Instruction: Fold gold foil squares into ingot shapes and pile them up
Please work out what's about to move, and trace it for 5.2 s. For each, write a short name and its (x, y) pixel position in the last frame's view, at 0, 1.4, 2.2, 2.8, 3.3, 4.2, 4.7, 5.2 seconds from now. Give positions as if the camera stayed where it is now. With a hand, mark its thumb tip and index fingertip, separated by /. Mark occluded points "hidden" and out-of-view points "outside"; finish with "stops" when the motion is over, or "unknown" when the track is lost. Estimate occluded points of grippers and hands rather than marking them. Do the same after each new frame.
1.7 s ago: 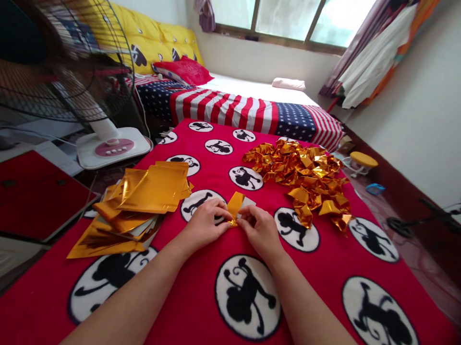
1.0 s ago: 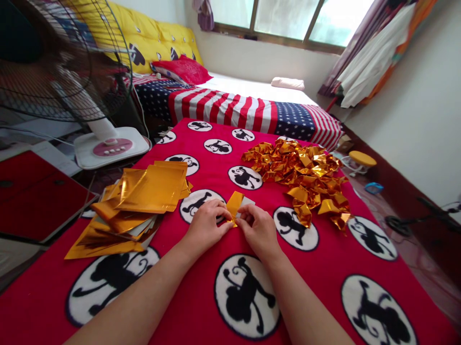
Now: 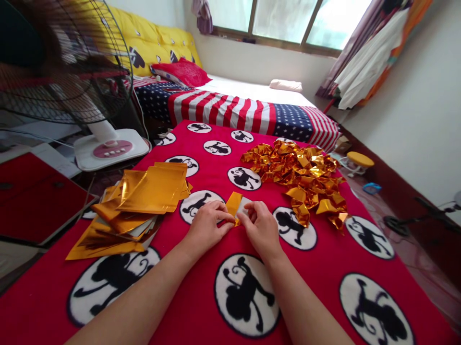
folded gold foil paper: (236, 206) (235, 206) (234, 206) (236, 205) (238, 204) (249, 228) (233, 236) (232, 240)
left hand: (232, 222)/(236, 222) (228, 221)/(229, 217) (226, 227)/(228, 230) (225, 223)/(233, 223) (232, 218)/(234, 222) (233, 217)/(235, 216) (235, 211)/(245, 216) (240, 228)/(244, 227)
right hand: (242, 213)/(245, 211) (233, 217)/(235, 219) (234, 217)/(236, 219) (235, 216)/(237, 218) (242, 208)/(242, 210) (270, 222)/(264, 219) (246, 256)/(236, 247) (241, 250)/(234, 246)

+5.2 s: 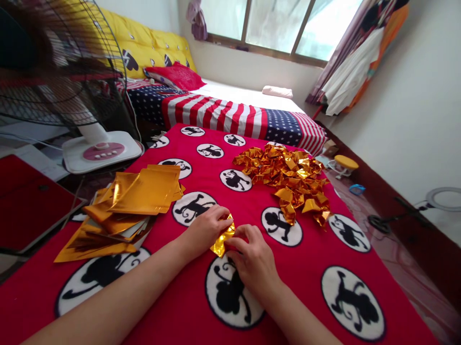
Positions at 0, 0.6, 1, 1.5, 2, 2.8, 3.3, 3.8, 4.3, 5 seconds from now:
folded gold foil paper: (223, 239) (225, 233) (229, 214) (228, 217) (229, 215) (229, 215) (228, 215) (222, 216) stops
left hand: (231, 227)/(235, 227) (222, 256)/(239, 230) (229, 234)/(238, 221) (221, 228)/(222, 231) (219, 227)/(218, 231) (219, 225)/(226, 225) (221, 226)/(228, 225) (208, 215)/(218, 220) (208, 226)/(225, 230) (210, 227)/(224, 233)
right hand: (232, 248)/(225, 244) (234, 247)/(224, 241) (236, 234)/(229, 227) (233, 230)/(230, 233) (233, 226)/(234, 231) (234, 226)/(233, 228) (237, 228)/(229, 228) (235, 222)/(226, 227) (232, 224)/(227, 224) (225, 230)/(227, 226)

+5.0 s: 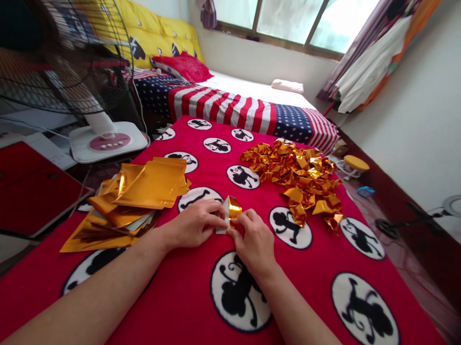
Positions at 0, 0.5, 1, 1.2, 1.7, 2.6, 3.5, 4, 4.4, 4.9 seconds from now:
left hand: (216, 225)/(230, 231) (216, 220)/(229, 225) (219, 217)/(230, 219) (215, 216)/(232, 218) (226, 219)/(230, 220) (230, 219)/(232, 220) (227, 216)/(226, 219) (227, 217)/(235, 217) (224, 215)/(235, 217) (210, 206)/(220, 212)
right hand: (231, 228)/(233, 224) (229, 236)/(233, 224) (235, 231)/(234, 221) (238, 229)/(235, 219) (234, 231)/(235, 219) (239, 225)/(235, 218) (239, 224)/(235, 217) (236, 223)/(234, 218) (234, 224)/(234, 217) (242, 222)/(236, 215)

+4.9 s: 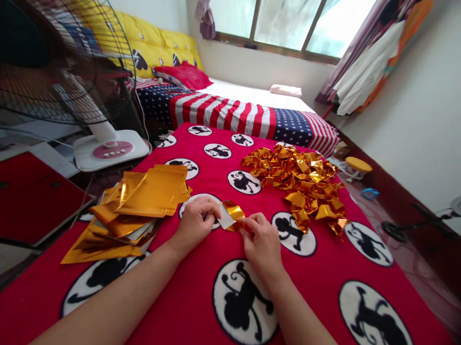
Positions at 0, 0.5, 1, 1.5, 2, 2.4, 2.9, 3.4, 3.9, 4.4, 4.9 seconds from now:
left hand: (212, 213)/(222, 219) (215, 216)/(228, 210) (223, 217)/(225, 218) (222, 217)/(227, 220) (219, 224)/(228, 224) (220, 222)/(228, 222) (220, 221)/(227, 222) (224, 218)/(226, 219) (225, 216)/(225, 217) stops
right hand: (244, 229)/(238, 222) (252, 227)/(240, 224) (243, 225)/(240, 225) (241, 233)/(236, 227) (240, 232)/(235, 229) (240, 233)/(236, 229) (243, 229)/(237, 228) (245, 226)/(242, 231) (246, 225)/(245, 225) stops

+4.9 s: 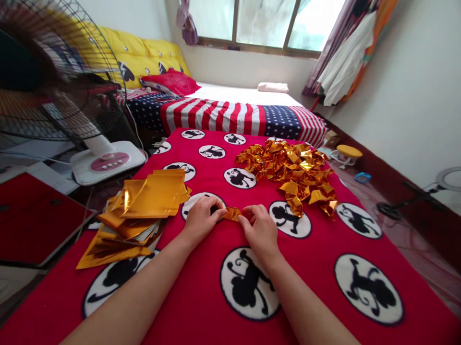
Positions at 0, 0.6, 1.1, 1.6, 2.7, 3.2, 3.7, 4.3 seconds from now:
folded gold foil paper: (231, 214) (231, 211) (232, 213) (234, 217) (235, 212) (233, 213) (235, 222) (237, 208)
left hand: (225, 210)/(221, 212) (228, 211)/(226, 210) (230, 215)/(229, 211) (232, 215)/(231, 216) (230, 212)/(228, 218) (226, 210)/(221, 220) (234, 218)/(228, 225) (227, 206)/(221, 217)

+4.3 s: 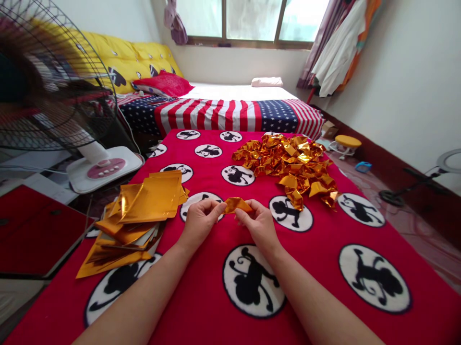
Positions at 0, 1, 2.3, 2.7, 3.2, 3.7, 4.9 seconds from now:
left hand: (226, 203)/(220, 215) (230, 212)/(229, 202) (228, 212)/(231, 205) (230, 206)/(224, 212) (227, 208)/(222, 218) (227, 204)/(222, 218) (233, 203)/(228, 219)
right hand: (236, 209)/(239, 209) (248, 200)/(249, 214) (244, 209)/(242, 208) (247, 209)/(244, 210) (247, 212)/(242, 211) (245, 208)/(242, 211) (253, 204)/(247, 208)

